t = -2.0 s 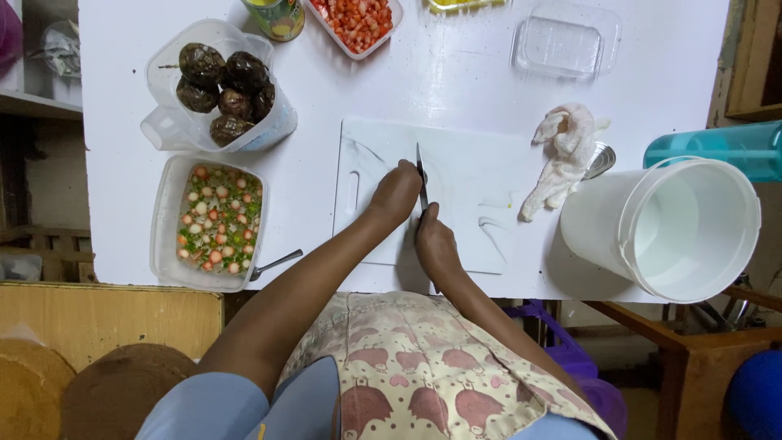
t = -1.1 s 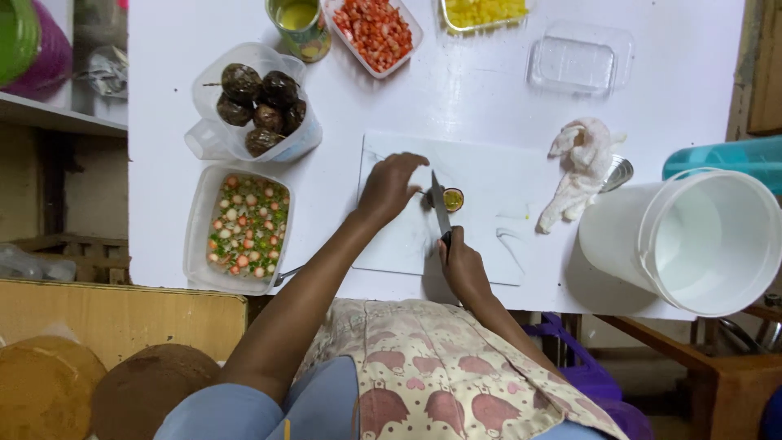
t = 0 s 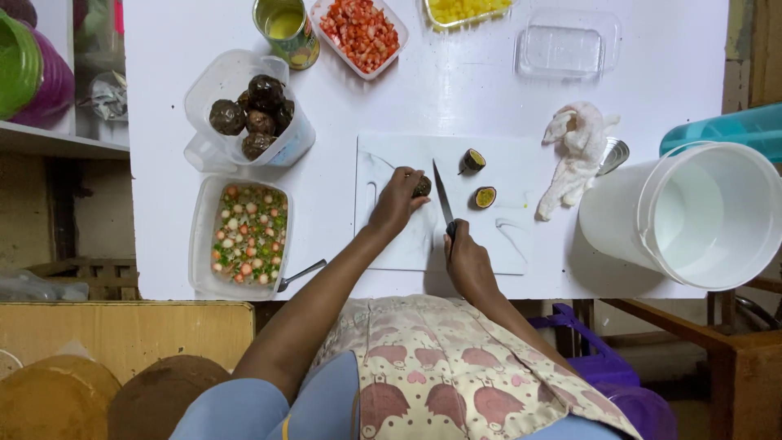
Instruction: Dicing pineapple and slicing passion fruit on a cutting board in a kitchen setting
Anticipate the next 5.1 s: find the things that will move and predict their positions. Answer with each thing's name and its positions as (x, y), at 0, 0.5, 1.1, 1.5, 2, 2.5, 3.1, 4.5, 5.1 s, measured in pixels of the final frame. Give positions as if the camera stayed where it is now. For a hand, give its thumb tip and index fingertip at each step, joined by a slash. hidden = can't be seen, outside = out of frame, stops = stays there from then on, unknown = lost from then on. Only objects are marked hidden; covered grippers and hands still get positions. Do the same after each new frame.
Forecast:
black-handled kitchen knife: (445, 205) (435, 202) (422, 148) (436, 213) (415, 213) (447, 210) (426, 210) (408, 207) (429, 211)
dark passion fruit: (418, 186) (425, 182) (431, 164) (429, 186) (421, 185) (451, 162) stops
dark passion fruit: (265, 92) (265, 92) (265, 92) (265, 92) (260, 86) (387, 164) (420, 191) (414, 187) (457, 181)
dark passion fruit: (227, 117) (227, 117) (227, 117) (227, 117) (227, 117) (227, 117) (227, 117) (220, 106) (407, 189)
left hand: (427, 195)/(420, 170) (413, 192)/(414, 170) (423, 177)/(420, 180) (415, 191)/(420, 181) (270, 105)/(252, 74) (390, 179)/(380, 138) (419, 206)/(410, 194) (228, 113)/(233, 105) (403, 201)/(407, 175)
right hand: (446, 235)/(452, 228) (440, 231)/(446, 221) (426, 200)/(431, 185) (440, 237)/(450, 230) (422, 239)/(429, 238) (446, 236)/(451, 231) (434, 244)/(441, 231) (408, 229)/(417, 233) (429, 238)/(437, 234)

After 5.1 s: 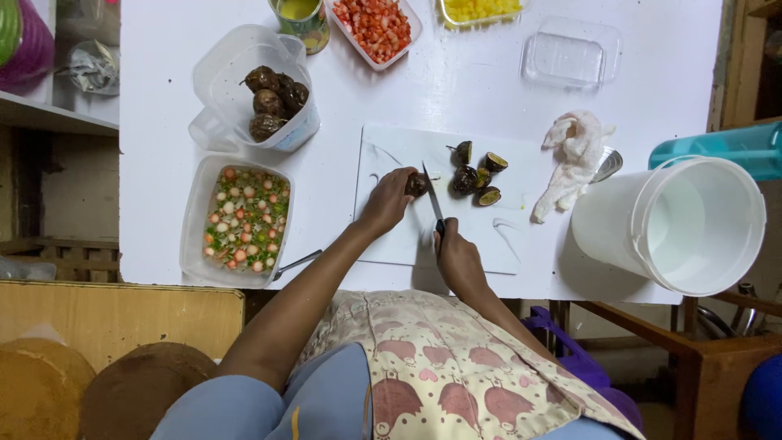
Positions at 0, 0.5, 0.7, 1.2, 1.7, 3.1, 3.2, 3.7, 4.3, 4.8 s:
black-handled kitchen knife: (436, 208) (418, 174) (427, 202) (432, 220) (413, 210) (426, 198) (426, 206) (429, 226) (436, 222) (436, 204)
dark passion fruit: (414, 185) (421, 183) (421, 183) (408, 186) (428, 199) (459, 196) stops
dark passion fruit: (265, 127) (265, 127) (265, 127) (265, 127) (255, 112) (420, 184) (420, 188) (414, 186) (419, 185) (453, 170)
left hand: (409, 197)/(415, 171) (410, 191)/(410, 184) (408, 189)/(411, 189) (407, 199)/(410, 169) (276, 105)/(253, 91) (410, 189)/(411, 191) (413, 188)/(412, 192) (404, 199)/(405, 179) (393, 183)/(410, 163) (277, 101)/(278, 78)
right hand: (436, 235)/(443, 231) (428, 210)/(434, 202) (441, 209)/(435, 226) (440, 248)/(446, 241) (410, 234)/(419, 234) (427, 226)/(438, 211) (428, 233)/(440, 216) (431, 251)/(442, 242) (436, 250)/(443, 246) (429, 225)/(437, 224)

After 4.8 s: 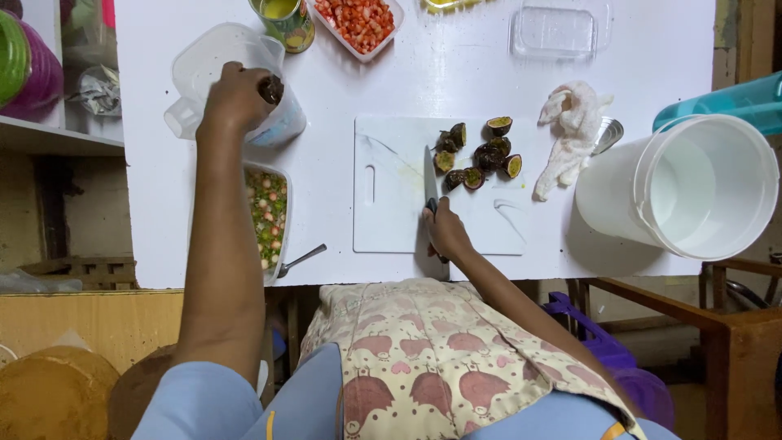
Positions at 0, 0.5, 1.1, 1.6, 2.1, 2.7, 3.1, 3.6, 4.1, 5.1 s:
black-handled kitchen knife: (430, 189) (449, 196) (426, 199) (424, 196) (419, 188) (449, 193) (452, 171) (442, 160) (440, 176) (436, 184)
dark passion fruit: (445, 154) (461, 155) (461, 154) (461, 154) (461, 154) (461, 154) hidden hidden hidden hidden
dark passion fruit: (250, 93) (244, 56) (410, 176) (414, 174) (416, 171) (421, 181) (421, 181) (421, 181) (421, 181) (451, 157)
dark passion fruit: (247, 82) (247, 82) (247, 82) (247, 82) (247, 82) (247, 82) (247, 82) (247, 82) (247, 82) (402, 167)
left hand: (264, 100)/(263, 78) (274, 90)/(249, 55) (409, 194)/(400, 165) (403, 179)/(405, 176) (403, 182)/(403, 171) (438, 165)/(432, 142) (440, 141)/(434, 146) (431, 117)/(425, 122) (402, 111)/(405, 113) (407, 177)/(398, 150)
right hand: (425, 210)/(434, 210) (444, 223)/(452, 222) (433, 230)/(438, 220) (431, 217)/(435, 210) (432, 217)/(430, 204) (460, 215)/(450, 214) (474, 189)/(460, 183) (470, 201)/(459, 199) (456, 215)/(446, 199) (443, 220)/(447, 212)

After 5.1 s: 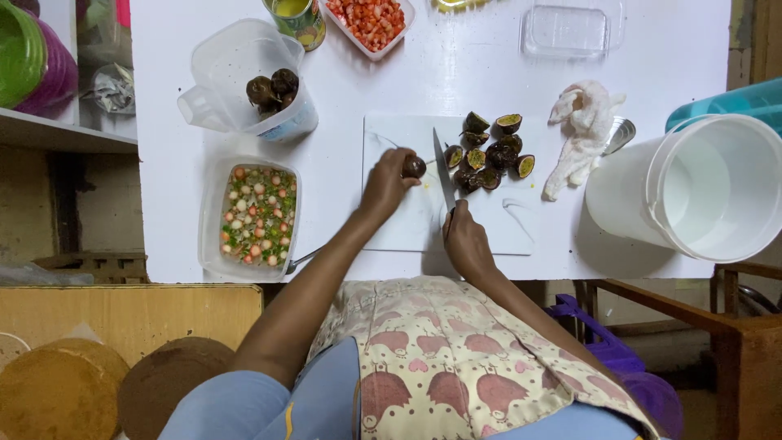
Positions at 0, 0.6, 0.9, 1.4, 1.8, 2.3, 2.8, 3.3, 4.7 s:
black-handled kitchen knife: (446, 183) (419, 153) (425, 178) (425, 187) (444, 193) (425, 191) (443, 188) (443, 191) (431, 194)
dark passion fruit: (412, 166) (417, 164) (415, 167) (421, 162) (384, 176) (428, 171) hidden hidden hidden
dark passion fruit: (285, 82) (285, 82) (285, 82) (285, 82) (285, 82) (286, 87) (287, 91) (277, 88) (423, 172)
left hand: (417, 176)/(408, 149) (405, 175)/(403, 164) (405, 168)/(403, 167) (406, 172)/(407, 166) (343, 103)/(342, 91) (302, 92)/(286, 95) (290, 87)/(281, 83) (283, 91)/(263, 78) (408, 176)/(406, 163)
right hand: (453, 219)/(456, 211) (429, 195)/(432, 184) (430, 211)/(436, 202) (434, 215)/(438, 202) (444, 226)/(450, 224) (422, 218)/(429, 220) (436, 213)/(446, 221) (439, 218)/(447, 223) (445, 229)/(446, 213)

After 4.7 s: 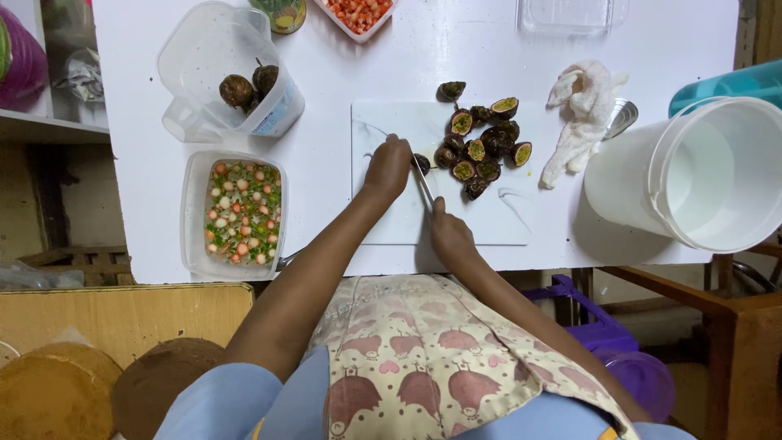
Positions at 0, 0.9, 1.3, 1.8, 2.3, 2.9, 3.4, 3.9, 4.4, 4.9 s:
black-handled kitchen knife: (424, 187) (425, 190) (436, 189) (438, 192) (427, 187) (404, 131) (438, 196) (405, 198) (426, 185) (435, 179)
dark passion fruit: (415, 164) (435, 160) (444, 158) (445, 156) (445, 156) (445, 156) (445, 156) (445, 156) hidden hidden
dark passion fruit: (237, 90) (255, 85) (262, 82) (266, 64) (407, 158) (416, 154) (402, 170) (408, 173) (431, 162) (437, 166)
dark passion fruit: hidden hidden hidden hidden (238, 95) (238, 95) (238, 95) (243, 92) (248, 89) (399, 162)
left hand: (400, 167)/(398, 154) (247, 112)/(264, 74) (270, 80)/(262, 77) (288, 103)/(251, 26) (406, 172)/(404, 146) (410, 169)/(408, 164) (399, 185)/(406, 154) (253, 85)/(256, 65) (263, 95)/(260, 97) (391, 176)/(401, 148)
right hand: (438, 223)/(439, 206) (426, 221)/(434, 221) (438, 216)/(446, 219) (443, 220)/(451, 224) (432, 218)/(438, 214) (414, 180)/(422, 160) (444, 225)/(452, 212) (415, 227)/(422, 224) (433, 217)/(439, 215) (435, 210)/(445, 195)

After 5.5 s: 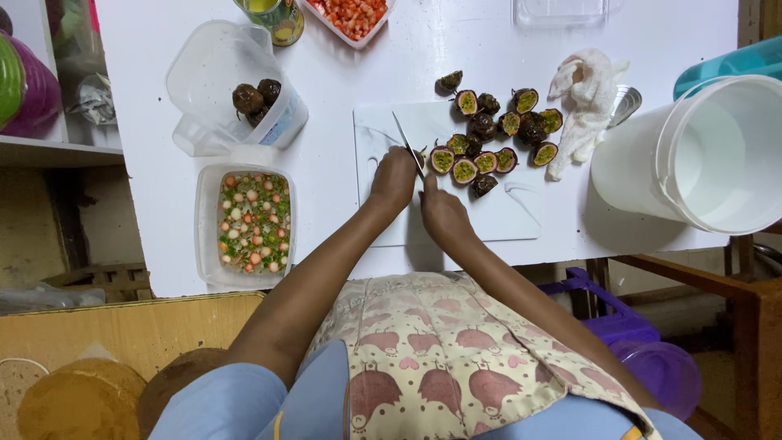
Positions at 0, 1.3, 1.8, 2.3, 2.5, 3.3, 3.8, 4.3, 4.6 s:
black-handled kitchen knife: (413, 156) (428, 197) (440, 187) (449, 181) (450, 186) (433, 184) (409, 142) (405, 141) (416, 175)
dark passion fruit: (413, 160) (397, 171) (415, 169) (451, 154) stops
dark passion fruit: (247, 98) (247, 98) (247, 98) (250, 96) (251, 95) (409, 161) (413, 157) stops
left hand: (408, 172)/(402, 162) (395, 190)/(402, 165) (335, 95)/(335, 85) (269, 102)/(266, 90) (256, 105)/(259, 92) (412, 176)/(411, 149) (404, 167)/(402, 159) (404, 159)/(400, 159) (402, 162)/(396, 152)
right hand: (424, 195)/(429, 184) (435, 220)/(440, 216) (445, 215)/(452, 208) (451, 207)/(460, 208) (452, 211)/(461, 215) (440, 216)/(445, 212) (419, 185)/(425, 177) (418, 184)/(422, 171) (427, 205)/(428, 194)

